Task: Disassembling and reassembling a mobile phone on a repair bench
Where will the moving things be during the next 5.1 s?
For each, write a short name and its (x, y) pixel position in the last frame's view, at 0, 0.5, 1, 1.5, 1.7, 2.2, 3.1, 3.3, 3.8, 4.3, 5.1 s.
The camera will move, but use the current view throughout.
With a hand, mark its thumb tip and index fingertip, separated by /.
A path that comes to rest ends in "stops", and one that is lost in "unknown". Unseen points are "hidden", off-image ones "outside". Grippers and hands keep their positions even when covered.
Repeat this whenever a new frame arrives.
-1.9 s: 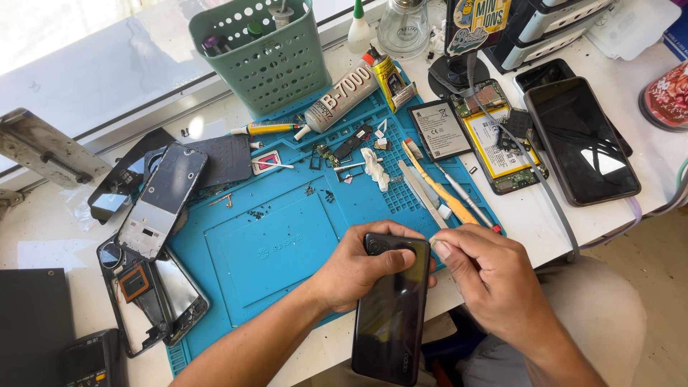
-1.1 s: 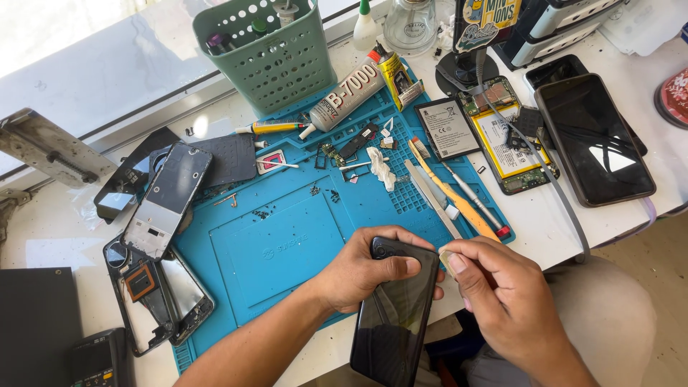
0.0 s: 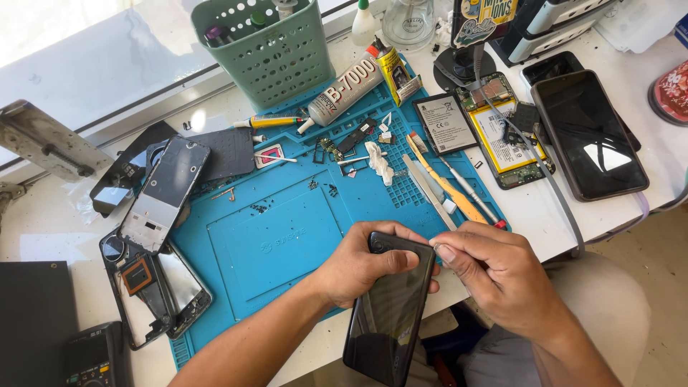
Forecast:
black Oppo smartphone: (389, 309) (392, 306) (391, 307) (388, 307) (386, 306) (393, 305) (396, 277) (397, 279) (395, 280) (394, 284) (394, 287)
blade tool with reddish-brown handle: (473, 261) (476, 251) (475, 256) (472, 259) (470, 257) (469, 258) (463, 231) (463, 230) (462, 223) (462, 216) (458, 218)
left hand: (419, 256)/(423, 249) (416, 250)/(423, 243) (418, 254)/(421, 246) (417, 253)/(421, 246) (414, 249)/(416, 243) (415, 248)/(417, 239) (421, 226)/(417, 204) (433, 261)/(424, 203) (424, 257)/(425, 206) (427, 270)/(418, 214) (428, 274)/(425, 219)
right hand: (442, 252)/(429, 242) (448, 242)/(430, 233) (443, 256)/(435, 251) (442, 259)/(435, 249) (440, 258)/(430, 248) (447, 255)/(434, 249) (445, 227)/(435, 221) (443, 228)/(436, 215) (439, 224)/(434, 207) (444, 214)/(436, 199) (443, 215)/(433, 209)

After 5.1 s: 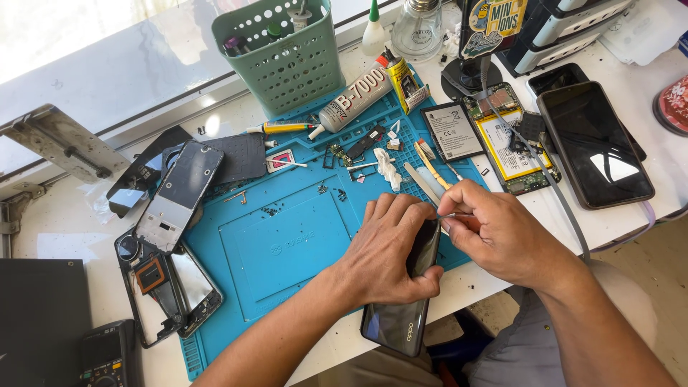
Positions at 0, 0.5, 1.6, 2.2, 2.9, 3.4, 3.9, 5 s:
blade tool with reddish-brown handle: (466, 223) (463, 223) (516, 194) (476, 197) hidden hidden (503, 198) (503, 198)
pale blue-grey plastic pry card: (430, 183) (430, 183) (430, 183) (430, 183) (422, 187) (458, 190) (449, 220) (493, 257)
left hand: (437, 276)/(434, 222) (437, 265)/(434, 217) (424, 235)/(428, 209) (423, 237)/(431, 212) (424, 240)/(434, 217) (423, 241)/(433, 214) (420, 240)/(430, 211) (419, 237)/(425, 211)
right hand: (451, 219)/(441, 213) (449, 215)/(441, 206) (505, 192)/(497, 183) (466, 199)/(461, 180) (456, 180)/(439, 170) (459, 172)/(464, 175) (447, 224)/(430, 215) (494, 255)/(477, 226)

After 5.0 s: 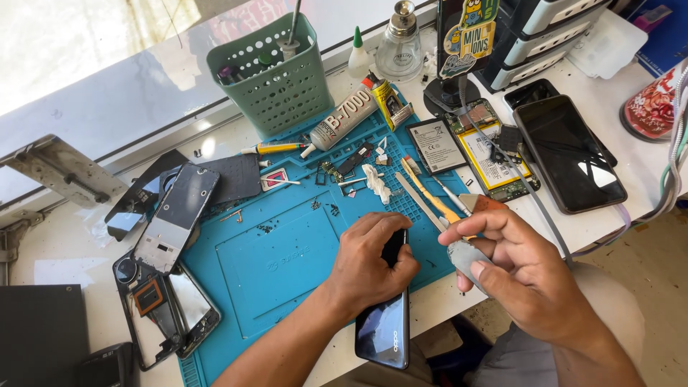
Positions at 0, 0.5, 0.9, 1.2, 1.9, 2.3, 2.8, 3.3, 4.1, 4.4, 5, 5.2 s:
black Oppo smartphone: (385, 299) (385, 299) (385, 300) (396, 287) (398, 280) (397, 281) (398, 297) (384, 299) (383, 296) (385, 297) (427, 253) (431, 253)
pale blue-grey plastic pry card: (471, 263) (466, 266) (463, 258) (450, 260) (434, 245) (431, 239) (434, 240) (412, 248) (423, 338) (427, 347) (467, 270) (468, 271)
left hand: (406, 248)/(411, 223) (408, 248)/(411, 223) (404, 249)/(411, 223) (410, 246)/(418, 221) (409, 249)/(419, 224) (410, 252)/(417, 223) (416, 252)/(426, 229) (390, 242)/(410, 227) (406, 239)/(413, 233) (402, 237)/(405, 229) (429, 246)/(416, 224) (452, 271)/(441, 248)
right hand: (474, 262)/(458, 236) (466, 271)/(458, 231) (456, 265)/(457, 226) (433, 258)/(427, 253) (422, 241)/(417, 232) (428, 239)/(424, 223) (422, 242)/(418, 240) (415, 247)/(418, 269) (413, 332)/(433, 355) (399, 349)/(425, 359) (465, 276)/(487, 288) (469, 274)/(481, 286)

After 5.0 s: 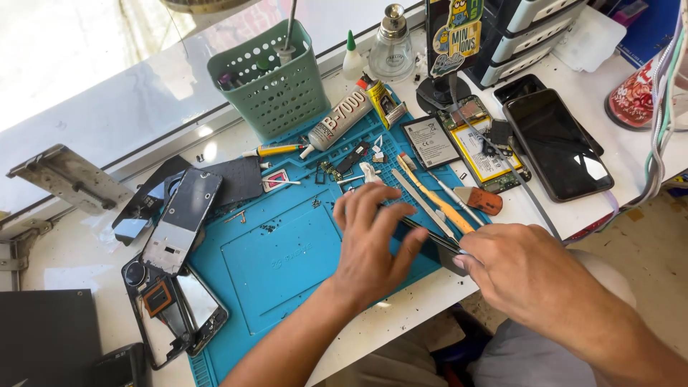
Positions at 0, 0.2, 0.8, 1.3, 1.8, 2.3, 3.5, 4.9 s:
black Oppo smartphone: (424, 239) (427, 239) (419, 223) (418, 227) (413, 224) (413, 226) (412, 223) (414, 228)
pale blue-grey plastic pry card: (462, 255) (464, 255) (469, 258) (473, 260) (474, 261) (478, 267) (481, 268) hidden
left hand: (424, 232)/(412, 212) (447, 255)/(436, 233) (467, 263)/(462, 243) (472, 277)/(453, 251) (472, 270)/(461, 251) (472, 269)/(460, 248) (469, 266)/(457, 248) (467, 277)/(464, 246)
right hand: (461, 261)/(483, 271) (465, 259)/(476, 269) (468, 262)/(475, 266) (482, 271)/(490, 276) (489, 273)/(496, 286) (491, 275)/(501, 286) (500, 282)/(511, 289) unknown

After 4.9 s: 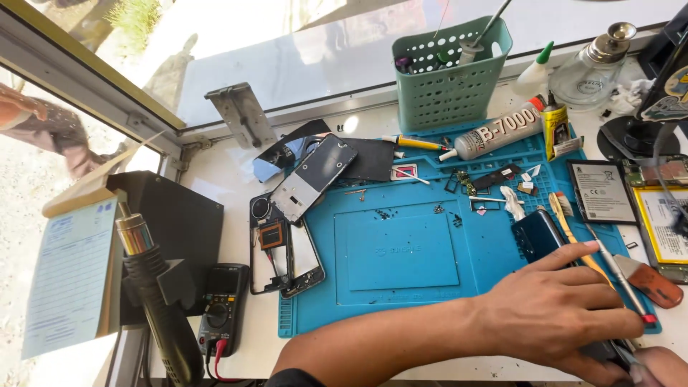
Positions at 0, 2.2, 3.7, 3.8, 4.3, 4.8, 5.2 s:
black Oppo smartphone: (568, 285) (570, 284) (580, 278) (578, 278) (580, 280) (594, 291) (685, 349)
pale blue-grey plastic pry card: hidden (634, 365) (605, 371) (603, 371) outside outside outside
left hand: (627, 370)/(632, 333) (606, 370)/(635, 337) (631, 336)/(630, 342) (628, 343)/(627, 342) (635, 377)/(618, 334) (648, 383)/(622, 351) outside

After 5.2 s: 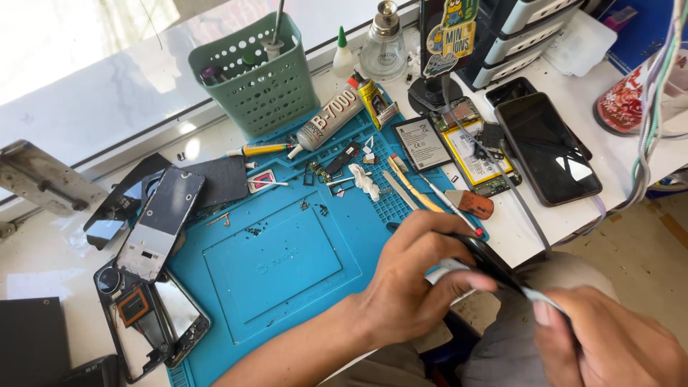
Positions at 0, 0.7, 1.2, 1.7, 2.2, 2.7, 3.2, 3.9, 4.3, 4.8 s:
black Oppo smartphone: (464, 256) (438, 217) (444, 224) (443, 216) (431, 213) (435, 215) (438, 214) (442, 212) (436, 219) (417, 246)
pale blue-grey plastic pry card: (541, 300) (476, 247) (493, 255) (480, 243) (468, 250) (458, 255) (453, 266) hidden hidden (470, 199)
left hand: (487, 287)/(469, 257) (454, 246)/(418, 205) (460, 260)/(418, 210) (439, 253)/(421, 197) (452, 264)/(406, 200) (437, 263)/(414, 199) (430, 264)/(420, 195) (423, 266)/(424, 196) (423, 271)/(416, 200) (430, 284)/(403, 230)
right hand: (552, 304)/(541, 299) (480, 256)/(479, 255) (490, 262)/(502, 277) (480, 249)/(502, 271) (460, 266)/(461, 272) (455, 258)/(462, 272) (447, 265)/(455, 277) (434, 274)/(444, 287) (428, 275)/(437, 287) (471, 204)/(473, 189)

